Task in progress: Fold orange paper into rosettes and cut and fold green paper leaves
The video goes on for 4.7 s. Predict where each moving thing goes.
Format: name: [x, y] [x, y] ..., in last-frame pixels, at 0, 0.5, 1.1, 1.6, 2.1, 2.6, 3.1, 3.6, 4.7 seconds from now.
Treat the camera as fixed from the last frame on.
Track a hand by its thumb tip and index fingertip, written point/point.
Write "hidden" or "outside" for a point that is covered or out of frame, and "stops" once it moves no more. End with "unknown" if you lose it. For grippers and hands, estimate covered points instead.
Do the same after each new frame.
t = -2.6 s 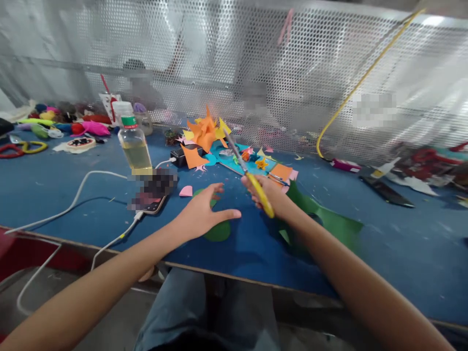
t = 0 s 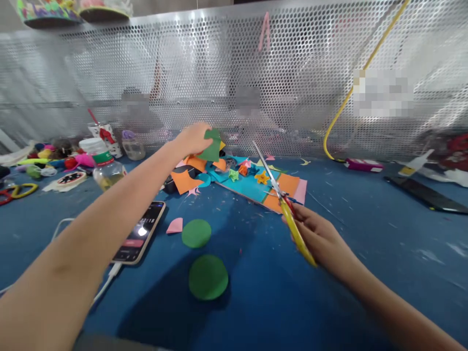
scissors with red and yellow handles: [283, 203] [277, 230] [279, 224] [287, 233] [297, 257] stops
small folded pink paper: [175, 226] [175, 226] [175, 226] [181, 228] [187, 208] [193, 191] stops
larger green paper circle: [208, 277] [208, 277] [208, 277] [208, 277] [208, 277] [226, 231] [241, 228] [244, 234] [244, 240]
right hand: [284, 216]/[276, 203] [278, 229]/[278, 220] [286, 228]/[284, 217] [298, 239]/[286, 227] [223, 290]/[216, 246] [230, 229]/[231, 227] [247, 237]/[247, 221] [246, 244]/[249, 230] [247, 245]/[248, 239]

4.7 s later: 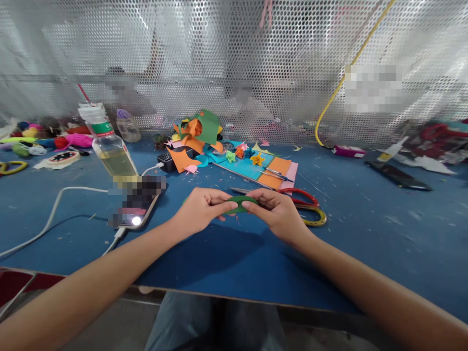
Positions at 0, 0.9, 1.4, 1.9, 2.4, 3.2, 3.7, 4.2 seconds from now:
larger green paper circle: [240, 203] [237, 210] [234, 205] [233, 201] [234, 206] [257, 180] [259, 180] [257, 184]
left hand: [240, 204]/[240, 206] [237, 219]/[235, 205] [233, 216]/[232, 202] [237, 213]/[233, 201] [238, 220]/[237, 211] [274, 274]/[256, 217] unknown
right hand: [243, 203]/[244, 201] [237, 216]/[235, 210] [247, 205]/[254, 184] [235, 209]/[242, 218] [237, 212]/[241, 218] [260, 182]/[264, 191] [262, 184]/[268, 190] [259, 187]/[265, 195]

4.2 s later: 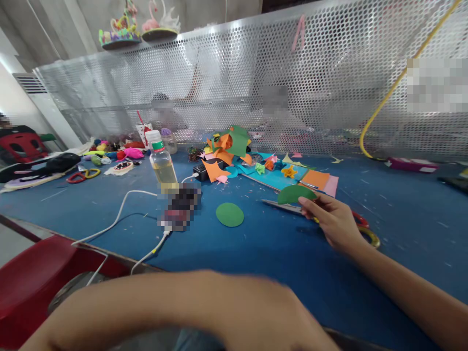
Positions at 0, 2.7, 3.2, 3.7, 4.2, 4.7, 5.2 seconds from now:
larger green paper circle: [295, 195] [283, 203] [286, 205] [274, 203] [260, 197] stops
right hand: [297, 198]/[303, 207] [284, 206]/[286, 210] [288, 205]/[292, 208] [278, 205]/[283, 204] [265, 204]/[267, 191] [273, 200]/[273, 190] [276, 201]/[272, 198]

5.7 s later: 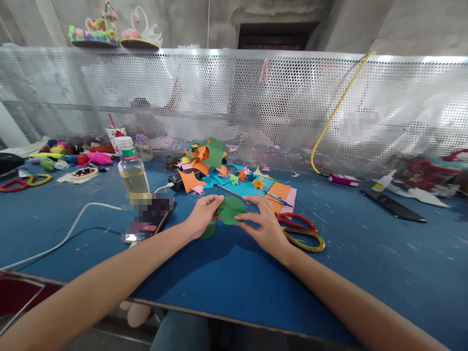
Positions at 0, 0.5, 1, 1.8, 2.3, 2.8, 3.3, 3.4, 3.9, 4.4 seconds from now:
larger green paper circle: [232, 210] [240, 210] [241, 208] [243, 215] [243, 216] [242, 220] [239, 219] [237, 220] [237, 219] [240, 216]
left hand: [228, 195]/[226, 203] [241, 215]/[240, 205] [239, 211]/[239, 211] [241, 216]/[242, 210] [243, 223]/[243, 215] [240, 226]/[242, 218] [241, 228]/[241, 222] [242, 230]/[240, 223] [239, 228]/[237, 217] [239, 218]/[240, 220]
right hand: [239, 220]/[235, 218] [246, 213]/[245, 216] [243, 214]/[253, 210] [243, 219]/[247, 207] [244, 219]/[247, 209] [243, 221]/[243, 211] [242, 222]/[243, 214] [242, 223]/[243, 213] [242, 224]/[249, 214] [244, 222]/[245, 206]

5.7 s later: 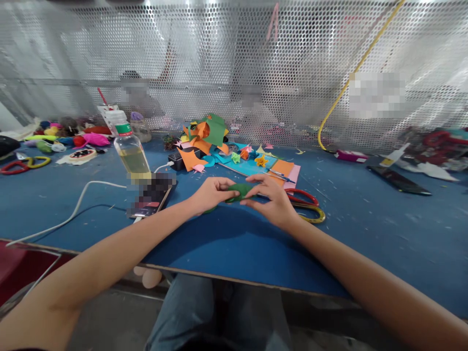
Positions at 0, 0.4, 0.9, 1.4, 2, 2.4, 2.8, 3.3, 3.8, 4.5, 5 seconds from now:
larger green paper circle: [240, 191] [245, 192] [244, 192] [245, 194] [243, 194] [242, 195] [241, 193] [242, 196] [236, 188] [247, 198] [243, 201]
left hand: [242, 192]/[241, 192] [244, 202]/[244, 195] [243, 203]/[243, 196] [244, 197]/[243, 197] [242, 191]/[243, 197] [244, 195]/[242, 198] [242, 203]/[240, 188] [238, 206]/[241, 181] [233, 199]/[228, 168] [244, 192]/[248, 190] [242, 191]/[249, 189]
right hand: [242, 201]/[247, 201] [242, 195]/[248, 186] [242, 197]/[246, 189] [242, 197]/[246, 189] [241, 198]/[246, 188] [242, 198]/[247, 189] [241, 201]/[245, 188] [245, 200]/[246, 184] [258, 189]/[257, 169] [249, 198]/[242, 187] [250, 199]/[246, 196]

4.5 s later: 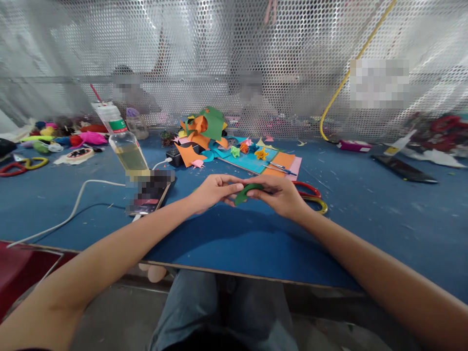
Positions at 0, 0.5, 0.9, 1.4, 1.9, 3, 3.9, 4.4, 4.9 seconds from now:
larger green paper circle: [246, 192] [243, 196] [238, 194] [237, 186] [238, 187] [243, 191] [237, 186] [241, 187] [242, 188]
left hand: [244, 186]/[247, 184] [242, 185]/[248, 183] [241, 189]/[245, 182] [240, 183]/[236, 174] [238, 181]/[234, 175] [244, 186]/[246, 183] [243, 183]/[243, 181] [243, 185]/[243, 186] [243, 181]/[243, 178]
right hand: [248, 192]/[241, 181] [250, 193]/[245, 191] [250, 197]/[248, 202] [242, 187]/[246, 183] [247, 188]/[243, 182] [246, 186]/[246, 183] [248, 181]/[245, 183] [245, 189]/[243, 187] [246, 187]/[244, 185]

